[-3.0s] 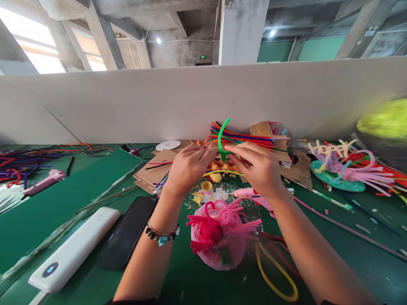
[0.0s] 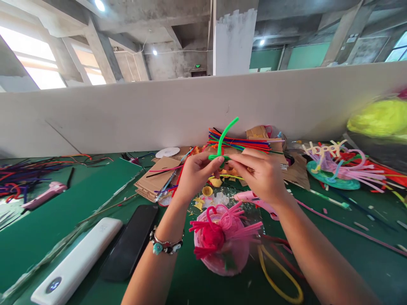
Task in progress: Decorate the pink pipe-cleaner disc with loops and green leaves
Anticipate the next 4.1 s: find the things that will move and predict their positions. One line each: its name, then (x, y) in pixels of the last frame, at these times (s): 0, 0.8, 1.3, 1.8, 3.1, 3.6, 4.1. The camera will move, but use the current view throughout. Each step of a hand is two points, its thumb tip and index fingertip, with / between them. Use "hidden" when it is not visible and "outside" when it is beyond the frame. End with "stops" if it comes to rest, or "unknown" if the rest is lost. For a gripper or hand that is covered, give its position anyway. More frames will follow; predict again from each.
green pipe cleaner: (219, 156) (224, 161) (225, 167) (224, 165) (230, 154) (229, 153) (223, 162)
left hand: (224, 157)/(224, 168) (226, 163)/(225, 169) (227, 171)/(226, 170) (224, 172)/(226, 169) (195, 149)/(191, 137) (221, 167)/(226, 162) (226, 167)/(224, 163)
right hand: (231, 161)/(223, 162) (232, 162)/(226, 159) (236, 160)/(228, 157) (228, 166)/(225, 162) (231, 156)/(234, 158) (232, 155)/(233, 159) (223, 163)/(226, 170)

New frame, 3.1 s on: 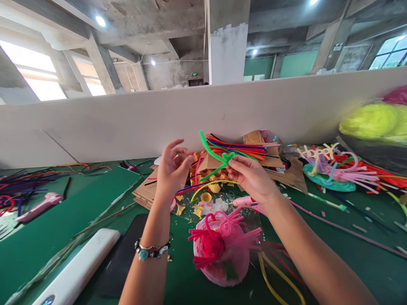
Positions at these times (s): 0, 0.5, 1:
green pipe cleaner: (226, 160) (225, 160) (219, 168)
left hand: (192, 156)/(188, 145) (218, 173)/(223, 168) (223, 173)/(220, 170)
right hand: (227, 163)/(230, 164) (227, 161)/(229, 166) (219, 170)/(222, 176)

